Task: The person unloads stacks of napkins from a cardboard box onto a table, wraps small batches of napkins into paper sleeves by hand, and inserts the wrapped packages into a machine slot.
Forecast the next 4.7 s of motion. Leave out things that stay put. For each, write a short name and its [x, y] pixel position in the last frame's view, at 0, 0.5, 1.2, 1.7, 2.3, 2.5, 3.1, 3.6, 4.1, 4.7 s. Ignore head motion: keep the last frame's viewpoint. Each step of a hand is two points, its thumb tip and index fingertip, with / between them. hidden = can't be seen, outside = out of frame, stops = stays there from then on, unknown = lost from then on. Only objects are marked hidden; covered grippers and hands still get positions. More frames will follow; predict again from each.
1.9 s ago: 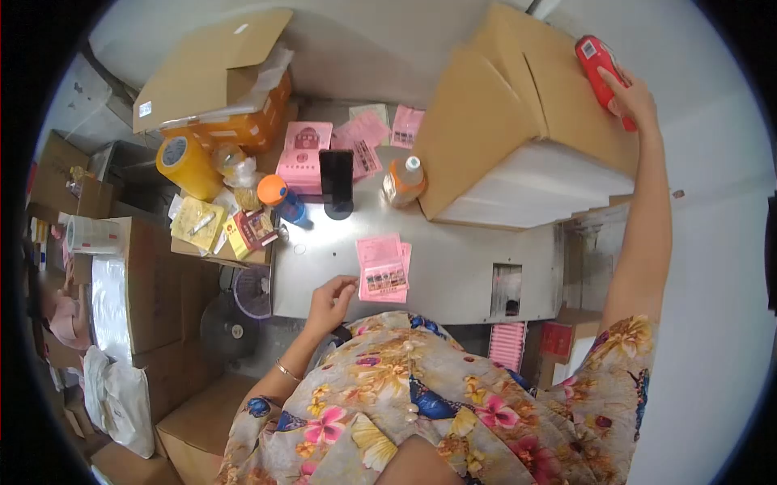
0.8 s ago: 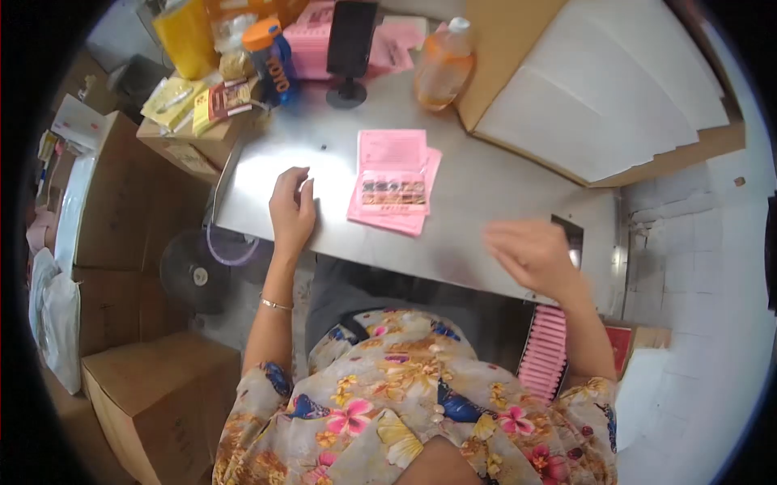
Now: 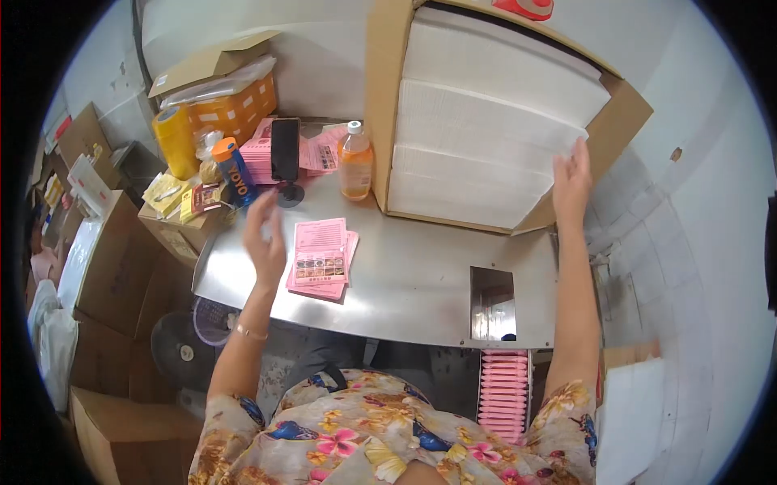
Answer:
main stack of white napkins: [504, 70] [504, 70] [504, 70] [504, 70] [508, 72] [513, 70] [514, 73] [516, 75] [517, 137] [459, 230]
left hand: [275, 210]/[272, 191] [414, 61]/[389, 33] [405, 62]/[382, 33] [410, 65]/[395, 33] [461, 88]/[428, 44] [467, 74]/[423, 38] [459, 61]/[432, 25] [480, 77]/[462, 29] [472, 139]/[447, 86] [400, 223]/[378, 207]
right hand: [555, 155]/[575, 138] [564, 111]/[597, 110] [563, 104]/[586, 105] [569, 106]/[589, 108] [573, 95]/[603, 93] [577, 92]/[607, 95] [564, 95]/[588, 74] [558, 102]/[588, 81] [583, 168]/[627, 153] [510, 229]/[527, 217]

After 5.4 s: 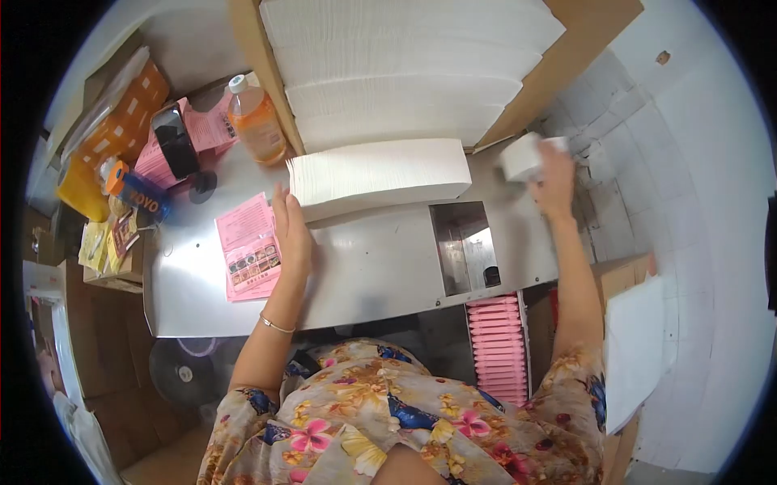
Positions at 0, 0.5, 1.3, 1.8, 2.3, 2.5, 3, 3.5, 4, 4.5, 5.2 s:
main stack of white napkins: [380, 176] [382, 176] [361, 178] [362, 178] [361, 176] [354, 170] [552, 231] [546, 236] [593, 249] [522, 252] [524, 253]
short stack of white napkins: hidden hidden [549, 208] [520, 186] [529, 178] stops
pink printed napkin sleeve: [249, 244] [249, 244] [249, 244] [249, 244] [249, 244] [249, 244] [249, 244] [249, 244] [249, 244] [264, 241] [375, 274]
left hand: [289, 194]/[286, 183] [286, 190]/[295, 180] [291, 192]/[302, 179] [286, 190]/[298, 180] [319, 178]/[305, 191] [336, 195]/[310, 173] [536, 259]/[521, 213] [516, 269]/[513, 229] [522, 227]/[509, 191] [265, 248]/[271, 228] [392, 288]/[390, 280]
right hand: [534, 179]/[541, 141] [479, 157]/[480, 145] [560, 210]/[565, 197] [532, 206]/[529, 169] [408, 142]/[412, 160] [365, 178]/[386, 164] [563, 254]/[585, 210] [556, 254]/[574, 215] [590, 266]/[621, 245] [522, 271]/[530, 235] [531, 259]/[534, 246]

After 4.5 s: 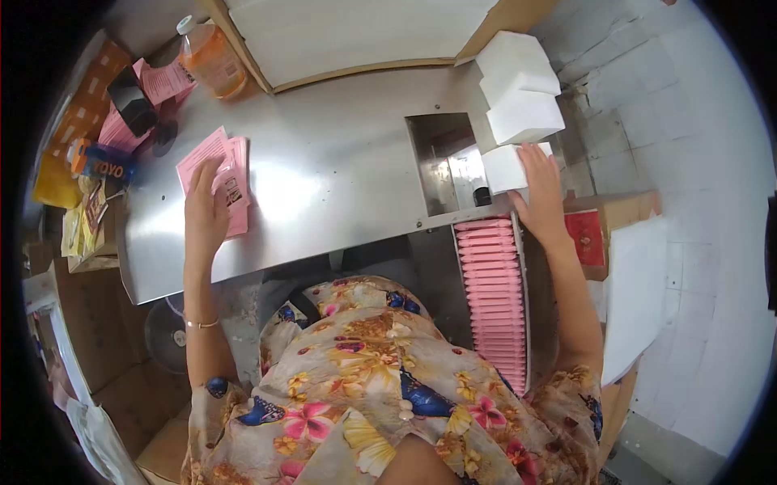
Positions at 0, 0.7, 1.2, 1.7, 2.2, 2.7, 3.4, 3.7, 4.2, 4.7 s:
pink printed napkin sleeve: [211, 173] [347, 194] [351, 198] [355, 204] [362, 202] [350, 167] [452, 174] [452, 174] hidden hidden
pink printed napkin sleeve: hidden [232, 196] [232, 196] [232, 196] [232, 196] [232, 196] [231, 182] [337, 201] [339, 200] [348, 203]
small batch of white napkins: hidden hidden [536, 166] [549, 166] [428, 174] hidden hidden hidden hidden hidden
left hand: [219, 183]/[223, 160] [361, 211]/[359, 201] [363, 209]/[355, 201] [335, 219]/[340, 191] [352, 227]/[348, 191] [369, 215]/[368, 160] [235, 202]/[234, 194] [344, 216]/[344, 209] [327, 220]/[328, 190] [338, 228]/[338, 196]
right hand: [514, 190]/[521, 148] [524, 174]/[526, 160] [523, 173]/[525, 160] [547, 173]/[549, 145] [430, 187]/[418, 155] [352, 178]/[341, 165] [527, 177]/[529, 154] [523, 166]/[531, 150] [520, 167]/[524, 151] [538, 167]/[541, 140]

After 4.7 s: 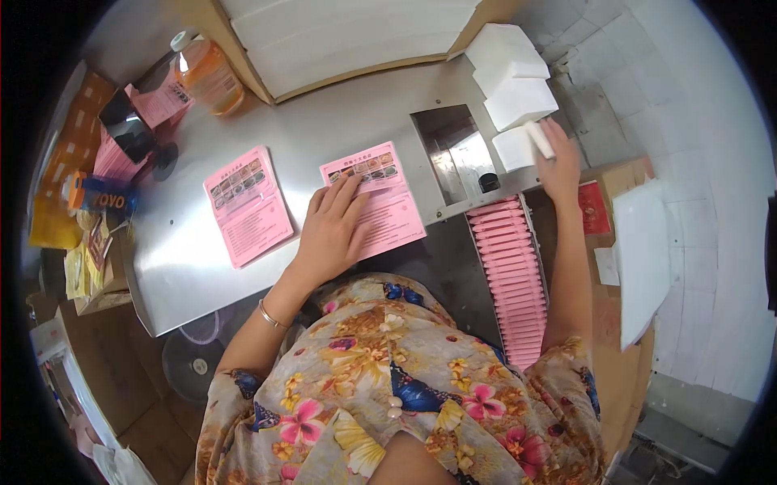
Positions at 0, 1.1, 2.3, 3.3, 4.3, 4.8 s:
pink printed napkin sleeve: [373, 200] [385, 195] [411, 166] [463, 164] hidden hidden
pink printed napkin sleeve: [248, 206] [248, 206] [248, 206] [364, 195] [382, 190] [368, 176]
left hand: [366, 226]/[362, 194] [390, 214]/[391, 194] [357, 222]/[347, 175] [369, 224]/[370, 215] [378, 227]/[372, 191] [369, 210]/[361, 173]
right hand: [542, 147]/[542, 121] [526, 152]/[529, 137] [417, 170]/[410, 155] [520, 155]/[521, 141] [415, 232]/[389, 228] [426, 191]/[418, 171]

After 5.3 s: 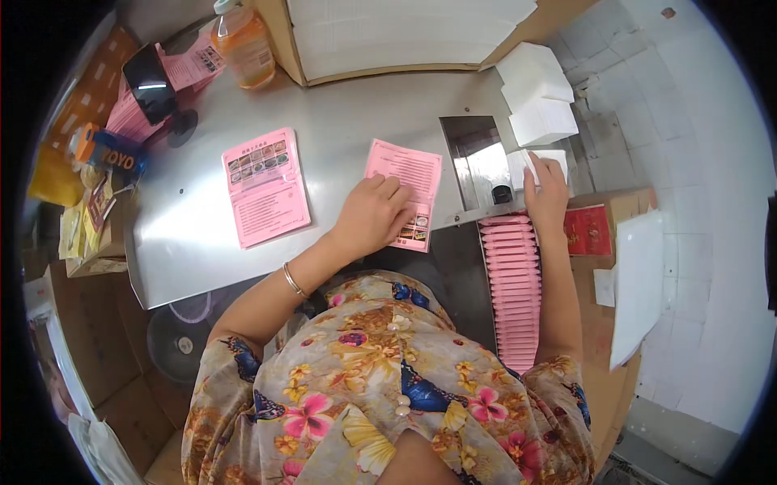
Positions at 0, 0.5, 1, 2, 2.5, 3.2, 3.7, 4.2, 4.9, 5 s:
pink printed napkin sleeve: [401, 194] [398, 201] [420, 182] [486, 172] hidden hidden hidden hidden hidden hidden
pink printed napkin sleeve: [266, 187] [266, 187] [266, 187] [272, 155] [384, 206] [412, 173] [423, 179] [403, 200] [418, 186] [414, 168]
small batch of white napkins: [528, 169] [527, 163] [418, 219] hidden hidden hidden hidden hidden hidden hidden
small batch of white napkins: hidden hidden hidden hidden [523, 167] [466, 166] [414, 167] hidden hidden hidden
left hand: [408, 214]/[407, 197] [383, 226]/[391, 197] [407, 212]/[412, 175] [279, 169]/[274, 155] [396, 222]/[399, 215] [408, 213]/[426, 165] [425, 211]/[428, 192] [408, 210]/[400, 199] [421, 223]/[428, 171] [420, 219]/[435, 163]
right hand: [530, 167]/[530, 152] [528, 176]/[526, 146] [424, 226]/[407, 209] [533, 173]/[538, 160] [529, 170]/[531, 152] [395, 176]/[382, 157] [531, 176]/[540, 160] [536, 176]/[543, 155] [420, 202]/[404, 181] [405, 178]/[396, 160]

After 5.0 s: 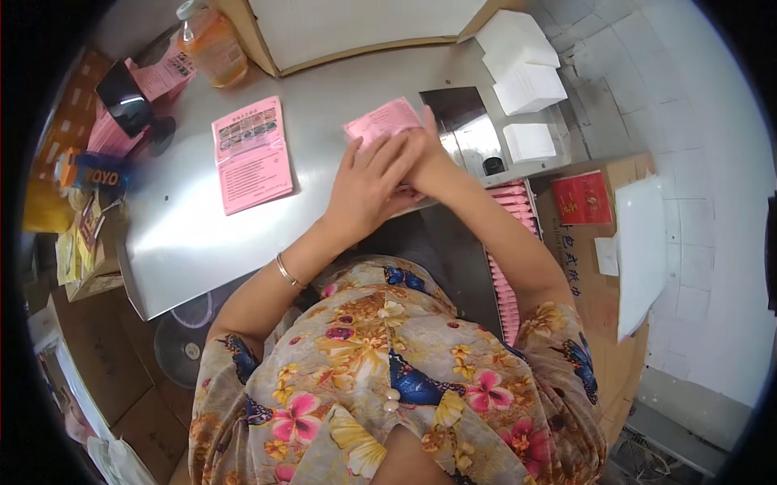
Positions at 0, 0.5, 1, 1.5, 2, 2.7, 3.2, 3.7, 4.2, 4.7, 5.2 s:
main stack of white napkins: [529, 142] [529, 142] [529, 142] [529, 142] [529, 142] [529, 142] [529, 142] [529, 142] [521, 145] [514, 204] [514, 146]
pink printed napkin sleeve: [388, 143] [467, 152] [467, 152] hidden hidden hidden hidden hidden hidden hidden hidden
pink printed napkin sleeve: [253, 154] [259, 154] [386, 178] [393, 168] [385, 143] [391, 164] [399, 171] [403, 145] [471, 144] hidden hidden
small batch of white napkins: hidden hidden [510, 147] [495, 158] hidden hidden hidden hidden hidden hidden hidden
small batch of white napkins: hidden hidden hidden hidden hidden [512, 146] [453, 198] hidden hidden hidden hidden
left hand: [407, 197]/[416, 138] [253, 177]/[254, 163] [369, 198]/[381, 177] [384, 197]/[380, 162] [401, 182]/[397, 132] [397, 176]/[392, 169] [390, 197]/[395, 163] [416, 190]/[424, 139] [401, 179]/[399, 163] [446, 181]/[443, 166] [419, 171]/[428, 158]
right hand: [390, 157]/[379, 139] [510, 146]/[509, 131] [520, 149]/[518, 135] [495, 166]/[491, 140] [406, 165]/[387, 147] [515, 150]/[516, 137] [455, 198]/[445, 179] [400, 147]/[389, 128] [503, 152]/[513, 131] [493, 171]/[505, 128] [540, 103]/[527, 70]

